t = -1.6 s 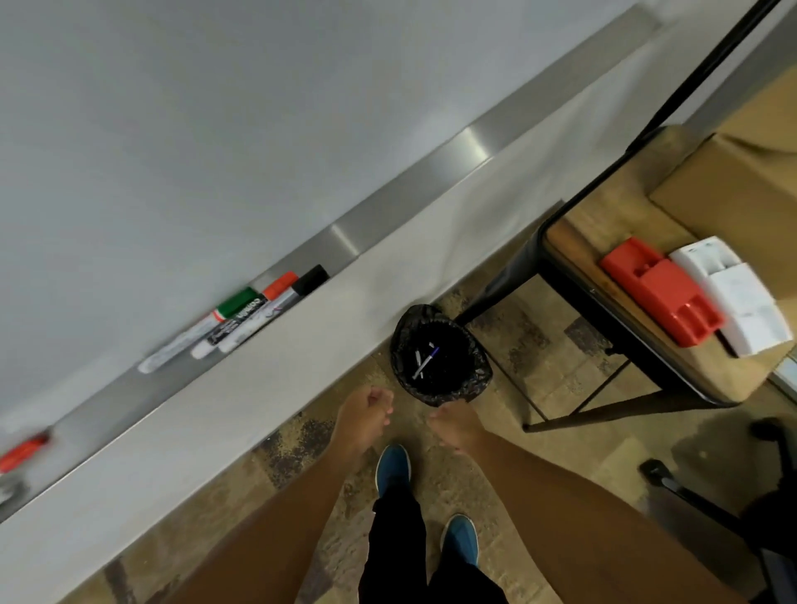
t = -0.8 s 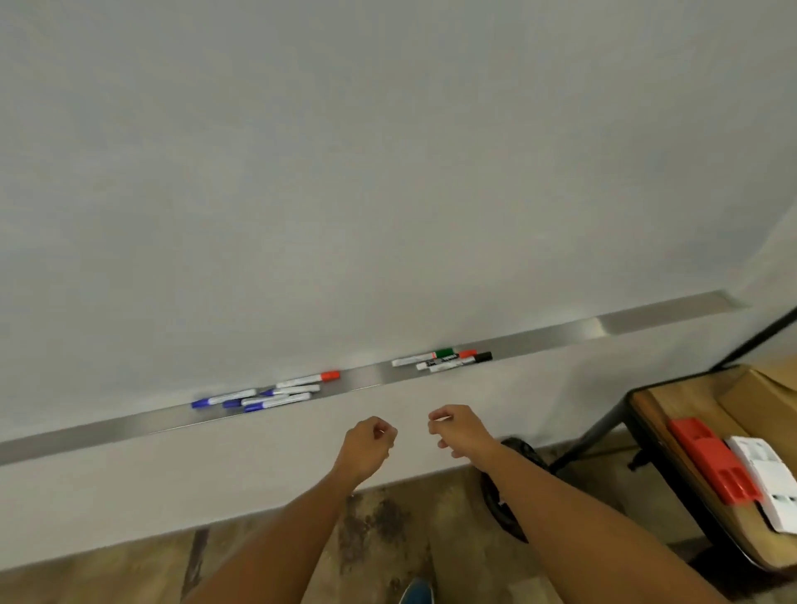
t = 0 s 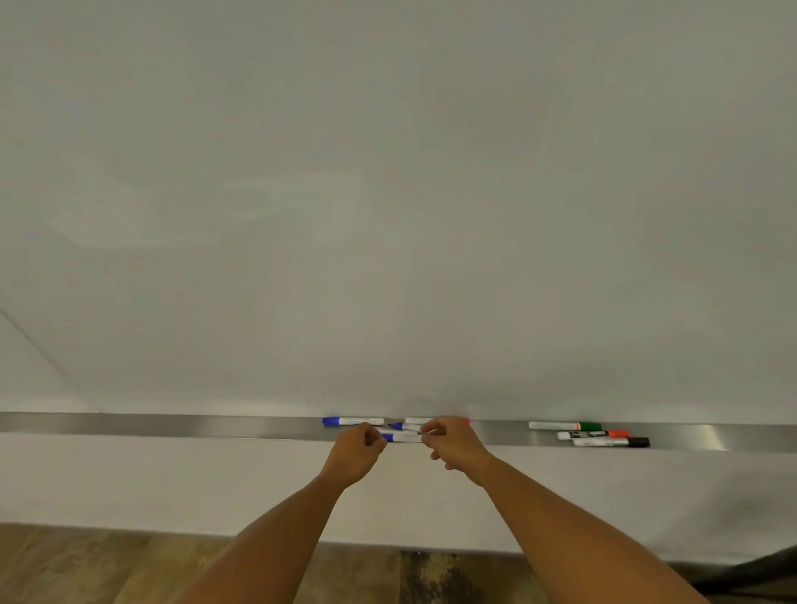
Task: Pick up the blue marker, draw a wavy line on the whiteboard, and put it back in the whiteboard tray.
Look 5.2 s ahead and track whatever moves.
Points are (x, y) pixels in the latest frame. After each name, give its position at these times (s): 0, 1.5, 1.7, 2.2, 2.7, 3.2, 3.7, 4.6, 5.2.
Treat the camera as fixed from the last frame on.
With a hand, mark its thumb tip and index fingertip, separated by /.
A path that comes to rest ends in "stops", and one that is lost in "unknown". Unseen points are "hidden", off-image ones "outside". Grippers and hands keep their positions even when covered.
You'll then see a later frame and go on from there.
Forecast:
blue marker with white barrel: (408, 437) (407, 439) (412, 439) (418, 420) (444, 401) (452, 349) (483, 314) (573, 236) (560, 117)
left hand: (380, 439)/(377, 445) (358, 437)/(357, 439) (360, 445)/(359, 444) (398, 419)/(395, 408) (422, 407)/(421, 409) (431, 348)/(429, 346) (458, 314)/(452, 316) (346, 197)/(319, 215) (378, 78)/(366, 50)
right hand: (424, 437)/(420, 432) (419, 443)/(414, 424) (425, 443)/(422, 428) (436, 421)/(423, 413) (439, 397)/(444, 402) (451, 341)/(459, 366) (479, 303)/(484, 334) (586, 241)/(575, 237) (495, 152)/(533, 128)

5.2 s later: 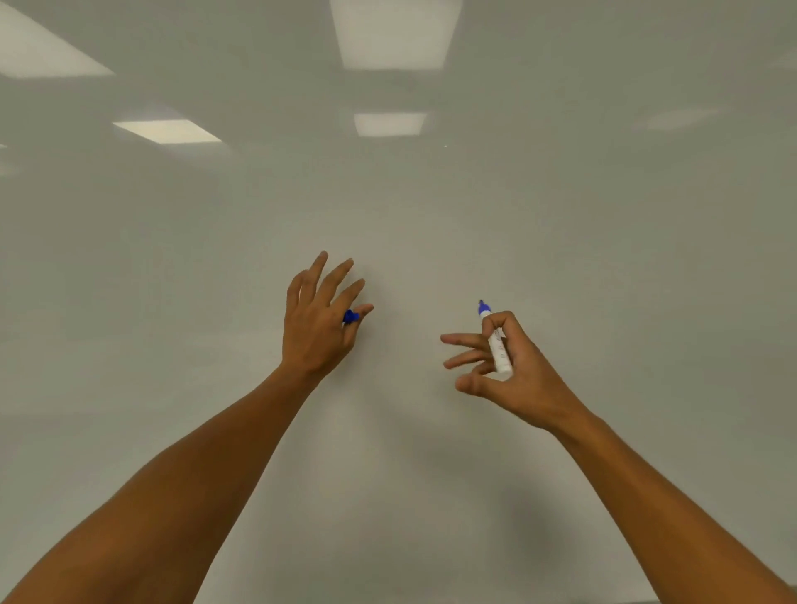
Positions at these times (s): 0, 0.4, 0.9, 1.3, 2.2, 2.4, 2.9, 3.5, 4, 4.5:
blue marker with white barrel: (496, 341) (459, 312) (448, 275) (441, 305) (447, 376) (458, 386) (440, 410) (407, 473) (381, 489) (364, 494)
left hand: (364, 304)/(355, 284) (367, 290)/(350, 250) (369, 294)/(351, 251) (369, 293)/(352, 251) (366, 298)/(351, 254) (365, 301)/(352, 257) (377, 382)/(358, 380) (355, 473)/(340, 481) (351, 497)/(342, 486) (325, 503)/(319, 493)
right hand: (457, 366)/(479, 348) (450, 301)/(447, 296) (440, 272)/(443, 264) (432, 307)/(431, 294) (442, 376)/(441, 371) (448, 385)/(447, 384) (435, 406)/(431, 404) (406, 465)/(401, 475) (383, 481)/(379, 491) (368, 484)/(366, 496)

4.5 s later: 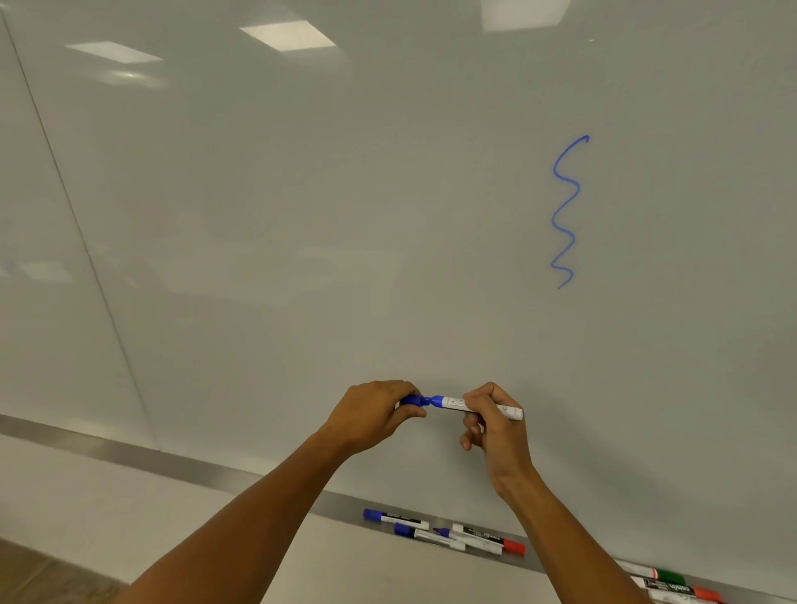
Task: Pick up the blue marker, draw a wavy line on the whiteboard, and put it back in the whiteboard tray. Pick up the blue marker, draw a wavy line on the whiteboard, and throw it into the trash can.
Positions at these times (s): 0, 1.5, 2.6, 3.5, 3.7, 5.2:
blue marker with white barrel: (463, 405) (346, 446) (265, 493) (261, 497) (250, 491) (250, 491)
blue marker with white barrel: (396, 519) (396, 519) (396, 519) (396, 519) (396, 519) (456, 499)
left hand: (423, 404)/(417, 394) (308, 434)/(319, 438) (240, 469)/(241, 482) (260, 460)/(256, 467) (299, 464)/(291, 476) (428, 494)/(431, 493)
right hand: (466, 397)/(464, 407) (359, 437)/(356, 451) (283, 494)/(284, 493) (283, 496)/(292, 483) (310, 496)/(316, 484) (457, 479)/(437, 491)

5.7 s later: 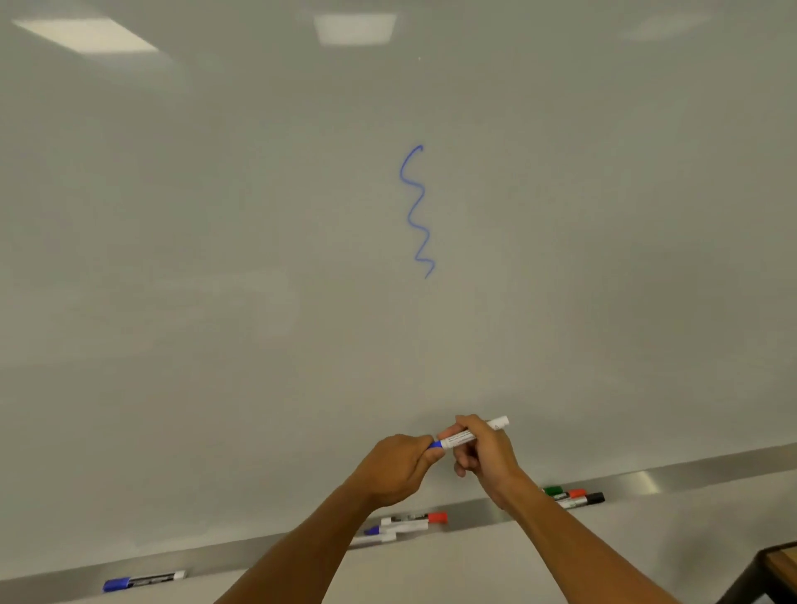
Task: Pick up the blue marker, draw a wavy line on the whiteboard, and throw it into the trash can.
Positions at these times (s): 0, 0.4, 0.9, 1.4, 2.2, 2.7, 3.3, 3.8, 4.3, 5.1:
blue marker with white barrel: (461, 437) (626, 333) (574, 245) (518, 186) (502, 245) (507, 285) (505, 301) (503, 333) (471, 394) (375, 432)
left hand: (437, 441)/(428, 455) (332, 352)/(341, 351) (357, 209)/(336, 229) (367, 164)/(353, 140) (374, 171)/(355, 129) (376, 173)/(355, 129) (378, 180)/(360, 133) (406, 298)/(379, 300) (382, 374)/(372, 395) (344, 436)/(345, 428)
right hand: (471, 412)/(454, 431) (607, 319)/(587, 315) (564, 229)/(542, 227) (512, 174)/(500, 160) (495, 243)/(490, 221) (498, 282)/(491, 264) (497, 296)/(493, 280) (492, 331)/(485, 322) (480, 374)/(451, 383) (388, 412)/(365, 426)

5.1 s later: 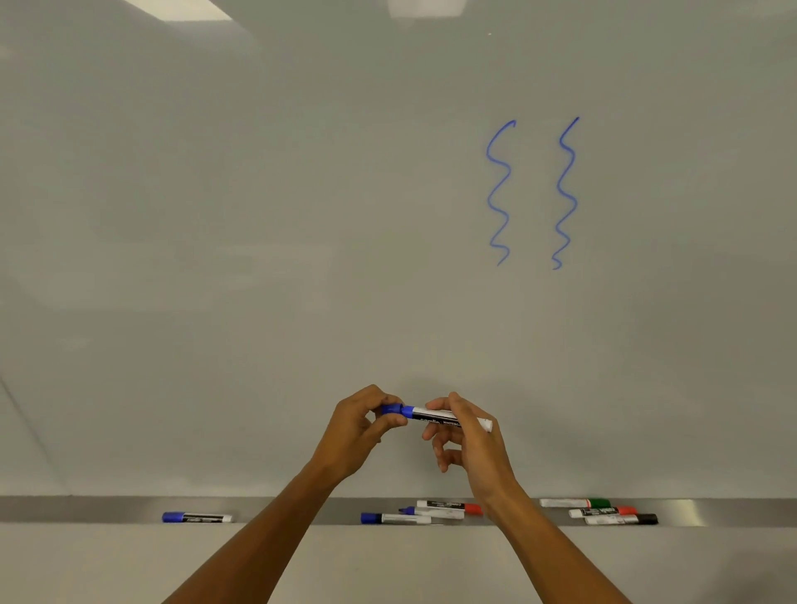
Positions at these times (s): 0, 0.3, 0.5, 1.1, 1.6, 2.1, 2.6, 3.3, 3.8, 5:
blue marker with white barrel: (436, 416) (411, 417) (403, 416) (308, 457) (245, 473) (206, 496) (203, 503) stops
left hand: (403, 415)/(405, 407) (383, 422)/(388, 411) (372, 421)/(377, 409) (275, 458)/(286, 452) (211, 467)/(214, 461) (176, 492)/(175, 486) (166, 503)/(165, 496) (300, 498)/(307, 497) (353, 510)/(360, 505) (353, 507)/(359, 509)
right hand: (452, 397)/(425, 408) (426, 400)/(408, 414) (411, 399)/(396, 412) (332, 453)/(330, 452) (276, 478)/(271, 476) (232, 509)/(230, 507) (235, 508)/(232, 505) (347, 508)/(345, 494) (394, 530)/(391, 519) (442, 527)/(439, 504)

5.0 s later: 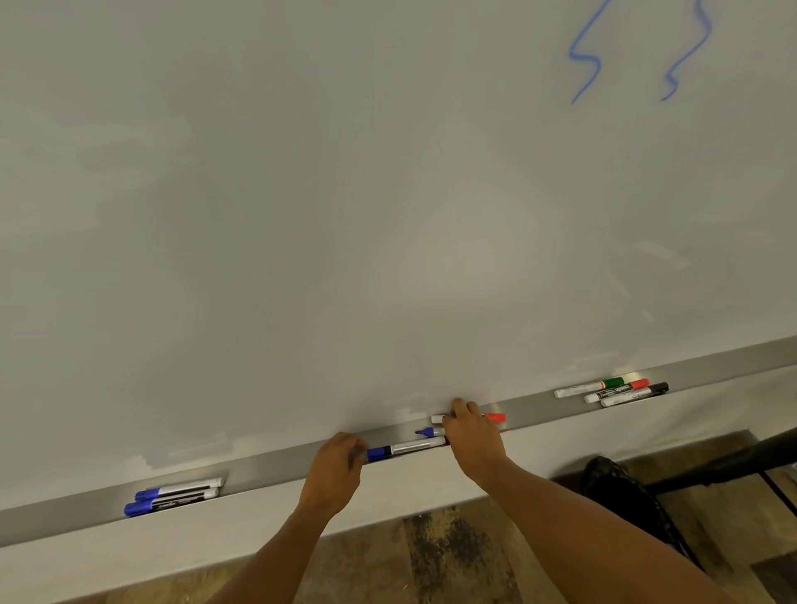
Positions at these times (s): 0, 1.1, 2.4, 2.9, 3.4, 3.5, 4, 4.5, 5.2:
capless blue marker with white barrel: (442, 431) (565, 255) (538, 21) (533, 177) (580, 231) (600, 237) (790, 286) outside outside
left hand: (359, 451)/(368, 451) (473, 203)/(463, 135) (393, 36)/outside (394, 35)/outside (399, 36)/outside (403, 32)/outside (569, 140)/(543, 8) (724, 338)/(681, 257) outside/(726, 452)
right hand: (460, 444)/(452, 421) (566, 275)/(575, 240) (552, 4)/outside (542, 181)/(531, 163) (587, 237)/(579, 218) (610, 244)/(605, 227) (783, 291)/outside outside outside

